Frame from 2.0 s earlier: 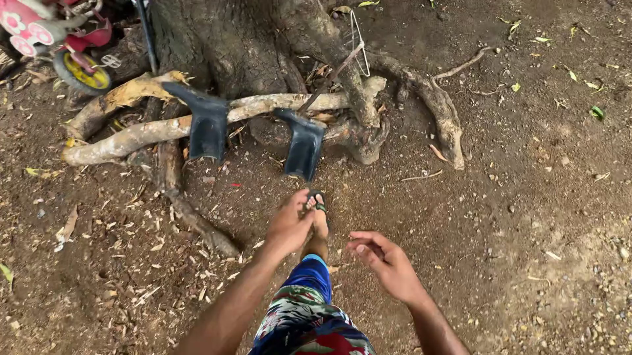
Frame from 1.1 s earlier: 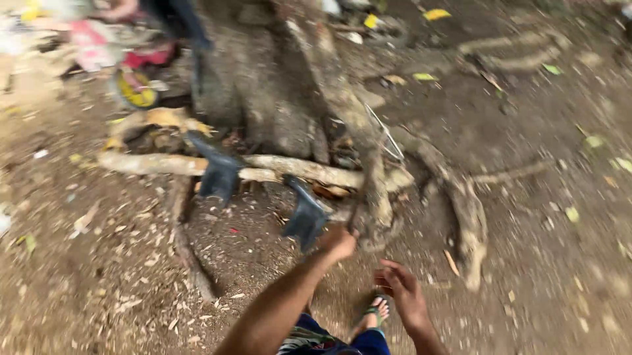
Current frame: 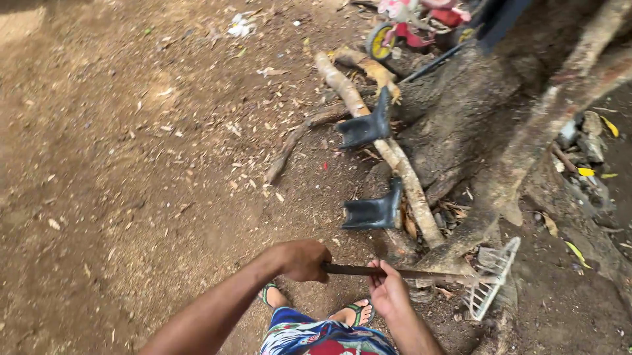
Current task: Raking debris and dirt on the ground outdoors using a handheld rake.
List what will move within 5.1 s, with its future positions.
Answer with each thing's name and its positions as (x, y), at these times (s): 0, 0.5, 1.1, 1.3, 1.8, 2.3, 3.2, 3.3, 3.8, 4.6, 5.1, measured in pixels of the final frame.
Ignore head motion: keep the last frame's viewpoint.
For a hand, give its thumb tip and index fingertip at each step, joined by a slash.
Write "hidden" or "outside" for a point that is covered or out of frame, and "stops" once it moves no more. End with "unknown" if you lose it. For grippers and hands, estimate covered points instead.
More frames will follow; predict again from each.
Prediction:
metal rake with brown handle: (434, 276) (228, 190) (139, 119) (156, 107) (183, 111) (156, 113) (167, 121) (162, 116) (203, 174) (187, 125) (181, 115)
left hand: (326, 283)/(323, 275) (188, 298)/(194, 301) (123, 219)/(119, 223) (121, 184)/(119, 186) (136, 123)/(137, 123) (143, 103)/(146, 104) (159, 99)/(158, 99) (165, 89)/(166, 90) (186, 74)/(187, 74) (196, 85)/(195, 82) (177, 109)/(179, 119)
right hand: (383, 263)/(379, 262) (250, 231)/(249, 235) (178, 178)/(177, 181) (185, 163)/(183, 167) (210, 149)/(207, 149) (193, 146)/(192, 144) (155, 139)/(151, 136) (152, 133)/(151, 129) (199, 177)/(202, 177) (173, 104)/(176, 115) (174, 103)/(175, 116)

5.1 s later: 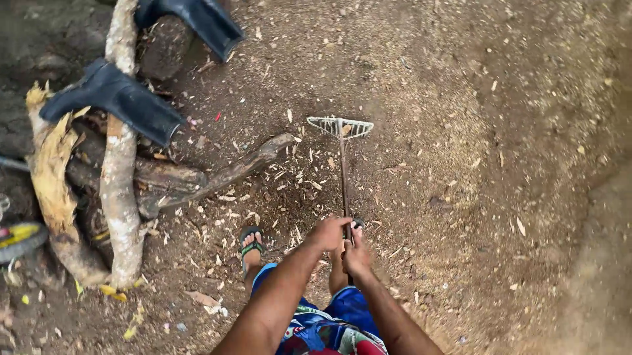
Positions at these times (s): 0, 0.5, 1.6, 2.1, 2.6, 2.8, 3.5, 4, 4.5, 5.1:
metal rake with brown handle: (344, 170) (304, 197) (223, 319) (272, 251) (291, 226) (282, 244) outside (285, 303) (351, 277) outside
left hand: (346, 223)/(351, 214) (277, 263)/(284, 259) outside (230, 313)/(232, 315) (250, 273)/(262, 267) (236, 301)/(252, 294) outside (219, 348)/(222, 345) (294, 305)/(311, 304) outside
right hand: (347, 240)/(353, 227) (268, 279)/(282, 269) outside (202, 346)/(217, 338) (233, 306)/(247, 296) (222, 341)/(234, 329) unknown

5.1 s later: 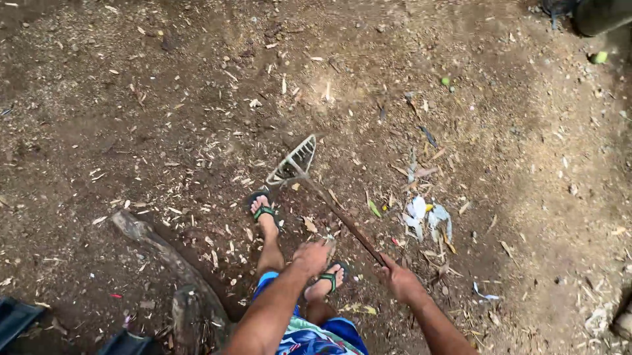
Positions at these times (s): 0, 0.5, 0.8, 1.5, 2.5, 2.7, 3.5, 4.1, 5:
metal rake with brown handle: (326, 200) (366, 237) (333, 176) (260, 14) (327, 174) (351, 218) (296, 202) (358, 256) (407, 269)
left hand: (323, 258)/(333, 244) (385, 289)/(398, 280) (351, 226)/(356, 223) (282, 65)/(284, 60) (351, 235)/(347, 229) (375, 288)/(369, 281) (325, 262)/(323, 256) (400, 282)/(394, 278) (441, 335)/(437, 331)
right hand: (385, 268)/(386, 257) (413, 330)/(416, 334) (383, 271)/(386, 267) (285, 68)/(291, 65) (367, 256)/(367, 246) (398, 314)/(395, 307) (346, 293)/(344, 277) (445, 298)/(429, 285) outside

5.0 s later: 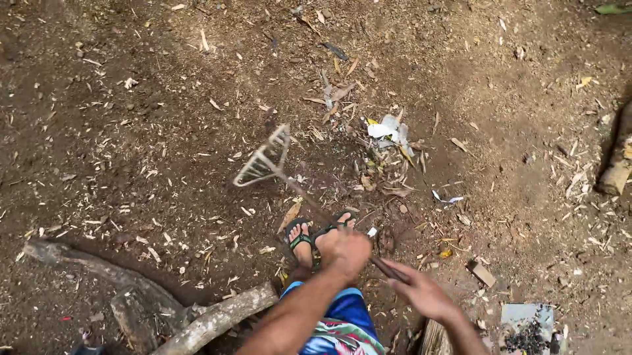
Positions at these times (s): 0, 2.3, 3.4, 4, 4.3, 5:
metal rake with brown handle: (301, 193) (437, 159) (264, 7) (374, 80) (423, 152) (474, 234)
crumpled white wrapper: (389, 132) (389, 132) (389, 132) (389, 132) (389, 132) (488, 186)
bright yellow leaf: hidden hidden outside (395, 37) (443, 92) (516, 189)
left hand: (357, 249)/(355, 246) (473, 248)/(469, 242) (315, 57)/(305, 51) (409, 143)/(401, 141) (460, 216)/(451, 210) (540, 332)/(526, 327)
right hand: (389, 283)/(384, 263) (494, 276)/(494, 253) (338, 41)/(331, 38) (443, 167)/(434, 154) (499, 249)/(490, 235) outside/(546, 339)

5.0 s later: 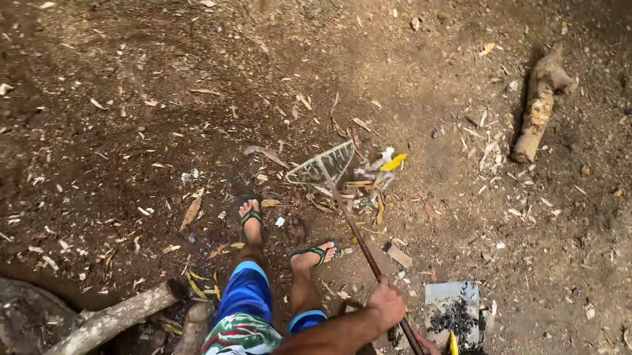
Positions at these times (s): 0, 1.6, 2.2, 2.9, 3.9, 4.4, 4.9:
metal rake with brown handle: (345, 211) (320, 177) (337, 203) (84, 272) (219, 230) (348, 229) (214, 245)
bright yellow leaf: (393, 163) (387, 148) stops
left hand: (389, 306)/(379, 302) (389, 226)/(382, 223) (412, 291)/(405, 288) (176, 257)/(169, 262) (304, 228)/(294, 223) (440, 276)/(432, 275) (285, 283)/(278, 272)
right hand: (410, 334)/(412, 313) (421, 254)/(415, 243) (436, 325)/(431, 306) (179, 274)/(173, 263) (317, 227)/(319, 219) unknown

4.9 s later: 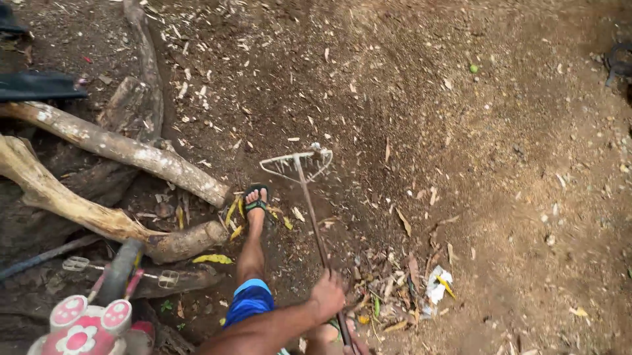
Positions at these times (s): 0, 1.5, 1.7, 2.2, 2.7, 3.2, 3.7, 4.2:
metal rake with brown handle: (310, 209) (209, 100) (237, 139) (285, 193) (207, 81) (212, 68) (218, 93) (256, 114)
left hand: (339, 295)/(339, 281) (244, 162)/(243, 158) (279, 197)/(277, 194) (338, 258)/(332, 258) (290, 98)/(286, 100) (297, 61)/(294, 68) (286, 120)/(284, 120) (310, 163)/(306, 165)
right hand: (345, 341)/(347, 327) (247, 188)/(249, 185) (295, 230)/(299, 227) (372, 281)/(376, 276) (311, 80)/(312, 80) (309, 38)/(318, 43) (309, 109)/(322, 124) unknown

